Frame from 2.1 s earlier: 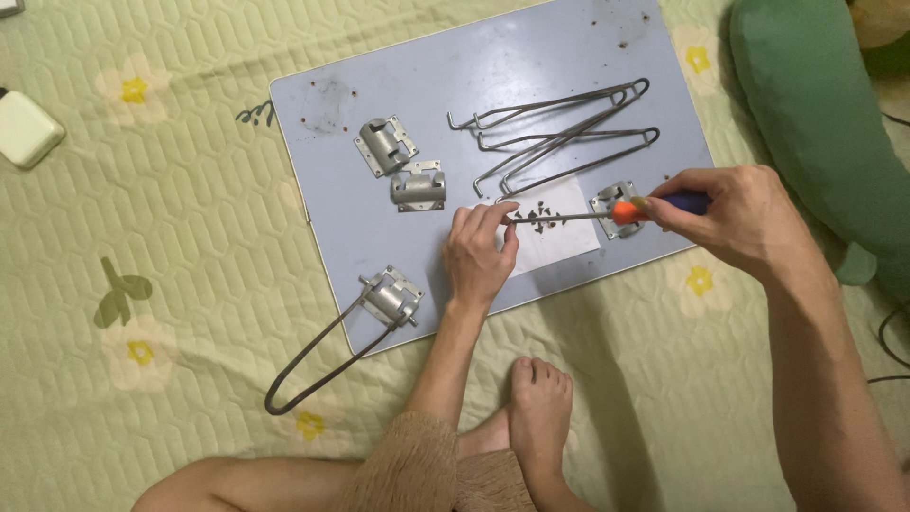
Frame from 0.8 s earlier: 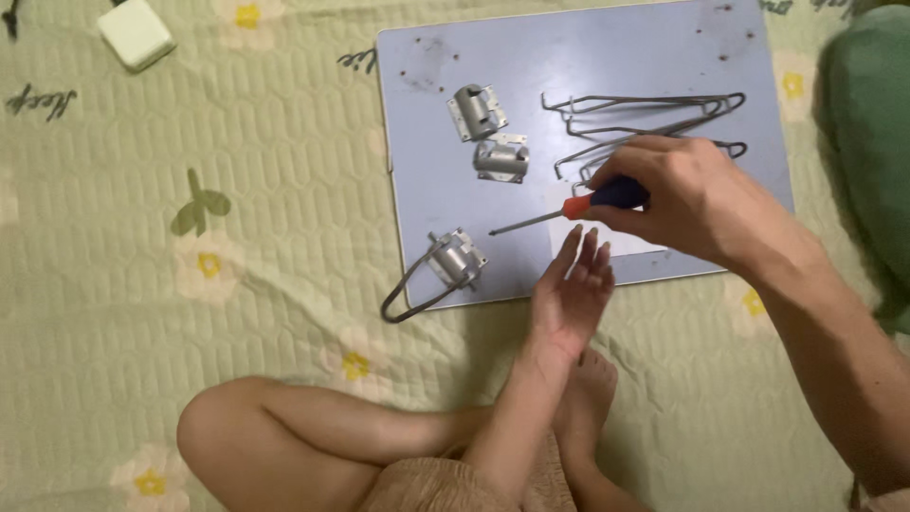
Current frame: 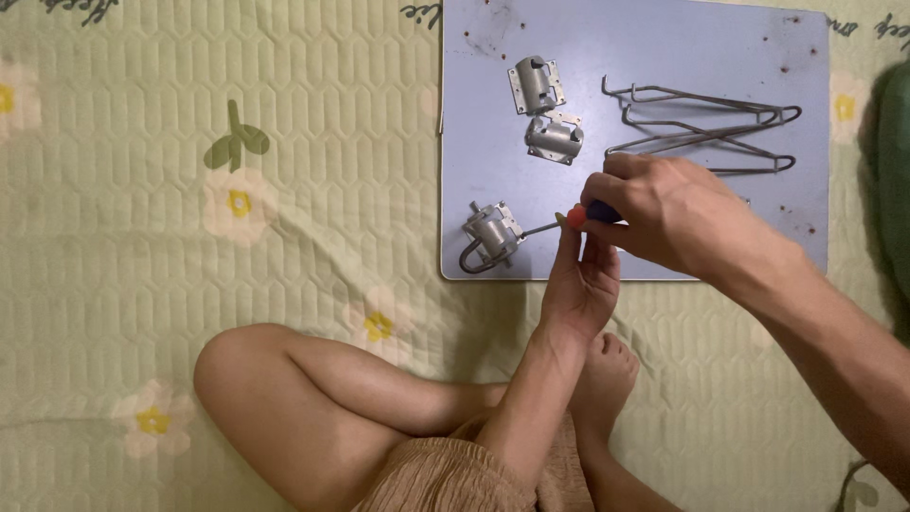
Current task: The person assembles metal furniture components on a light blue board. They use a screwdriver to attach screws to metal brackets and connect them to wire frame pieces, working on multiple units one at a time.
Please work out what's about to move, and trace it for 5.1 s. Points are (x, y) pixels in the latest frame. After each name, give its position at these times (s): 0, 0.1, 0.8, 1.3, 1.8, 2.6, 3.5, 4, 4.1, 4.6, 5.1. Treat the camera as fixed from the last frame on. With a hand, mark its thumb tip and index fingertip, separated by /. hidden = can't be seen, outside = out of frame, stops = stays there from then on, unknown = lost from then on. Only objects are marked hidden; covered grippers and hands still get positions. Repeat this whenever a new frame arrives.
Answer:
screwdriver with blue and orange handle: (574, 216) (574, 217) (571, 219) (568, 219) (566, 223) (575, 220) (558, 232) (563, 221) (560, 224) (562, 217) (556, 215)
left hand: (565, 223)/(583, 215) (563, 223)/(582, 213) (560, 222)/(581, 214) (557, 224)/(577, 214) (543, 231)/(572, 232) (573, 232)/(578, 192) (576, 225)/(559, 211) (574, 224)/(571, 195) (575, 224)/(559, 195) (570, 220)/(563, 196) (561, 220)/(547, 210)
right hand: (580, 225)/(601, 205) (576, 227)/(597, 207) (572, 226)/(599, 207) (572, 226)/(594, 206) (577, 233)/(629, 221) (585, 232)/(600, 204) (553, 222)/(611, 218) (579, 224)/(602, 200) (562, 215)/(610, 204) (589, 218)/(601, 195) (561, 217)/(584, 189)

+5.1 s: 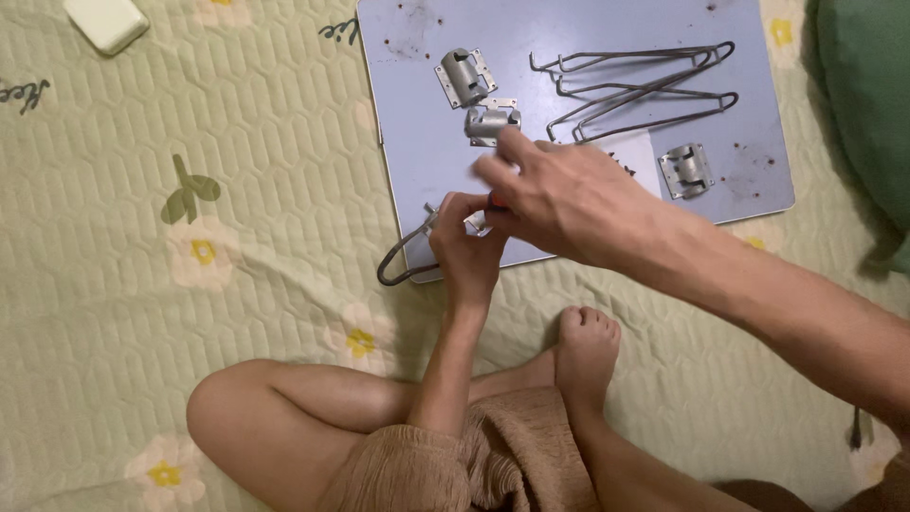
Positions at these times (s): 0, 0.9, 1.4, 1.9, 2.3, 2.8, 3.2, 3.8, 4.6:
screwdriver with blue and orange handle: (493, 209) (496, 204) (493, 200) (480, 201) (502, 213) (559, 153) (585, 166) (769, 124) (795, 234)
light blue board: (574, 115) (574, 115) (574, 115) (574, 115) (574, 115) (574, 115) (574, 115) (574, 115) (556, 108)
left hand: (507, 212)/(490, 206) (504, 216)/(496, 196) (501, 219)/(488, 193) (491, 219)/(483, 207) (506, 222)/(479, 179) (491, 279)/(467, 268) (453, 227)/(423, 213) (420, 237)/(419, 227) (368, 224)/(375, 196)
right hand: (489, 211)/(507, 180) (499, 218)/(529, 188) (484, 213)/(514, 187) (473, 210)/(505, 197) (491, 229)/(506, 206) (564, 112)/(592, 119) (590, 118)/(621, 134) (796, 46)/(786, 57) (772, 163)/(776, 196)

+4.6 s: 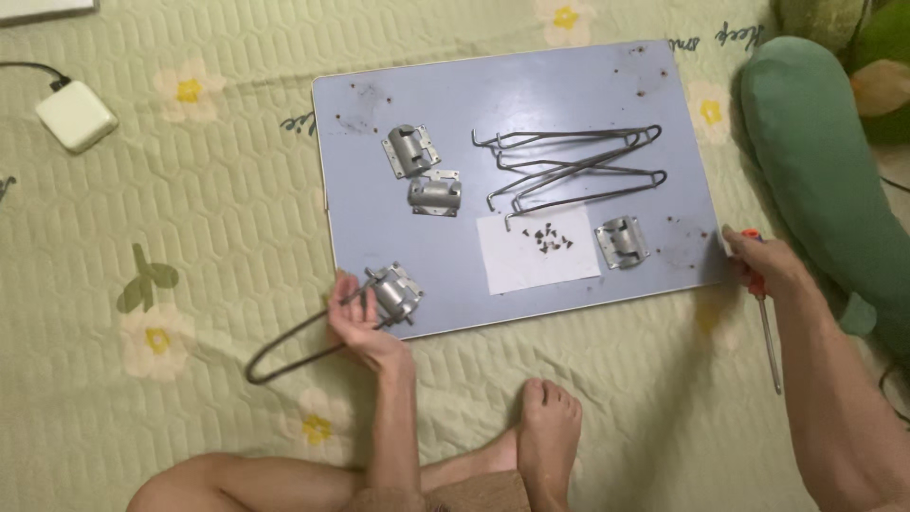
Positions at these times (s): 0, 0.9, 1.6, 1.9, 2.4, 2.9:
screwdriver with blue and orange handle: (759, 296) (672, 280) (653, 300) (642, 308) (650, 306) (641, 266)
light blue board: (515, 189) (492, 141) (481, 144) (462, 138) (464, 140) (453, 153)
left hand: (333, 306)/(343, 278) (399, 256)/(403, 255) (432, 248)/(439, 244) (459, 261)/(469, 258) (464, 248)/(480, 250) (415, 265)/(418, 263)
right hand: (725, 230)/(735, 260) (661, 217)/(667, 245) (647, 243)/(643, 258) (627, 252)/(626, 265) (629, 249)/(636, 263) (637, 196)/(621, 215)

